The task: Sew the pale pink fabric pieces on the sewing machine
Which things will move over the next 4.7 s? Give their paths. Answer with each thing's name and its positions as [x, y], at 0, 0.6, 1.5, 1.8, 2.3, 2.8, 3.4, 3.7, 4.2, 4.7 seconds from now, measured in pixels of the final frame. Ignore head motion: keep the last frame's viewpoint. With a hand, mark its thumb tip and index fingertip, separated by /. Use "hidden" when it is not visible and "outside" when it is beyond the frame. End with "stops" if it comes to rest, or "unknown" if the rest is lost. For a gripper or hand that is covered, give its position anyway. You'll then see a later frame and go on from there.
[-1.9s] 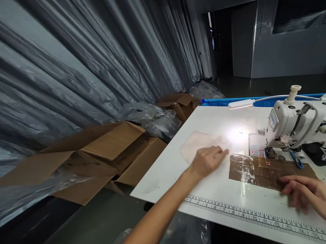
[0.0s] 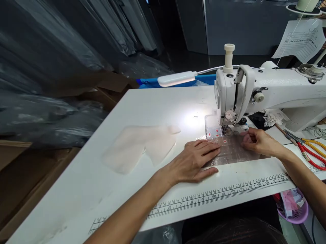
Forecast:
sheer pale pink fabric piece: [229, 149] [211, 152] [214, 151] [214, 150] [214, 150] [214, 150] [213, 152] [215, 150] [218, 149] [218, 149]
left hand: [218, 170]/[223, 153] [208, 152]/[206, 134] [210, 146]/[199, 129] [210, 145]/[199, 129] [211, 147]/[200, 130] [212, 147]/[201, 131] [210, 147]/[201, 131] [211, 140]/[210, 135] [219, 143]/[220, 137] [219, 143]/[221, 132]
right hand: [241, 145]/[240, 140] [225, 145]/[219, 144] [230, 148]/[220, 144] [231, 146]/[221, 144] [232, 149]/[222, 149] [236, 144]/[223, 142] [233, 154]/[222, 157] [233, 155]/[222, 156] [233, 150]/[222, 150] [232, 148]/[222, 145]

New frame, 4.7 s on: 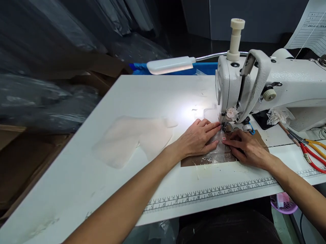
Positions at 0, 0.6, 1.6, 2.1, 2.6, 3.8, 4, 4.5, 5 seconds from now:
sheer pale pink fabric piece: [217, 146] [218, 146] [219, 144] [218, 144] [218, 140] [219, 134] [219, 134] [217, 133] [215, 127]
left hand: [218, 140]/[221, 128] [219, 141]/[222, 129] [219, 148]/[223, 141] [219, 148]/[222, 138] [221, 142]/[221, 130] [221, 146]/[223, 146] [221, 146]/[223, 147] [222, 147]/[222, 147] [220, 152]/[222, 147]
right hand: [231, 146]/[221, 142] [231, 146]/[221, 143] [233, 146]/[222, 143] [231, 145]/[220, 140] [230, 144]/[221, 138] [234, 137]/[225, 135] [234, 138]/[223, 135] [232, 141]/[222, 138] [231, 141]/[222, 135]

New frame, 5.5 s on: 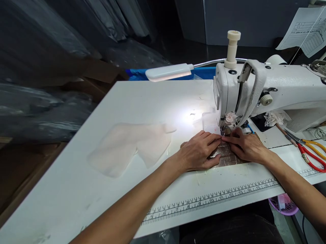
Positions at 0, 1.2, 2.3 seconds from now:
sheer pale pink fabric piece: [213, 127] [209, 121] [205, 115]
left hand: [220, 154]/[223, 144] [220, 148]/[222, 134] [216, 133]/[215, 131]

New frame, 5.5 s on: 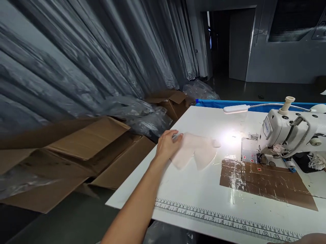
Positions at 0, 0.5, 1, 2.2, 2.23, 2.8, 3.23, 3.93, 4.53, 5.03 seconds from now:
sheer pale pink fabric piece: [191, 149] [192, 150] [205, 152] [260, 172] [260, 172] [257, 173] [257, 175] [254, 171] [251, 172] [250, 173]
left hand: [182, 134]/[180, 133] [183, 136]/[184, 137] [201, 143]/[202, 144] [255, 156]/[244, 158] [254, 156]/[244, 158] [249, 150]/[241, 155] [253, 143]/[251, 145] [256, 166]/[250, 161] [248, 165]/[242, 154] [249, 167]/[241, 155]

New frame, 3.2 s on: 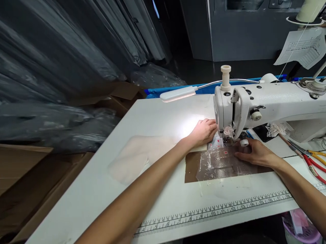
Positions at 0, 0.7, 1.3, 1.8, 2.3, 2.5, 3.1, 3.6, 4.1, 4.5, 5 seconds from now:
left hand: [216, 129]/[215, 131] [215, 156]/[214, 149] [211, 155]/[206, 144] [211, 157]/[206, 145] [212, 157]/[206, 145] [209, 151]/[207, 145] [222, 151]/[223, 146] [220, 154]/[223, 144] [220, 154]/[224, 145] [221, 154]/[223, 145] [223, 157]/[224, 157]
right hand: [235, 153]/[238, 151] [218, 155]/[218, 155] [230, 158]/[221, 153] [232, 160]/[223, 158] [235, 167]/[224, 169] [235, 167]/[224, 169] [232, 160]/[223, 158] stops

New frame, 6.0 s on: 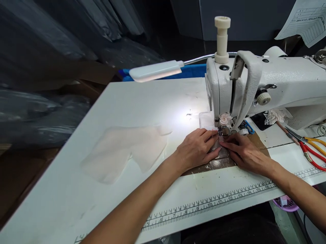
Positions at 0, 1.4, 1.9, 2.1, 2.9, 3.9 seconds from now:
sheer pale pink fabric piece: [215, 144] [215, 137] [215, 138] [215, 138] [215, 136] [212, 134]
left hand: [220, 146]/[218, 139] [221, 151]/[223, 151] [221, 157]/[225, 153] [220, 152]/[223, 150] [220, 147]/[221, 149] [220, 154]/[220, 151]
right hand: [230, 150]/[218, 145] [232, 138]/[225, 137] [230, 144]/[220, 142] [231, 143]/[220, 141] [236, 139]/[224, 139] [229, 147]/[220, 142]

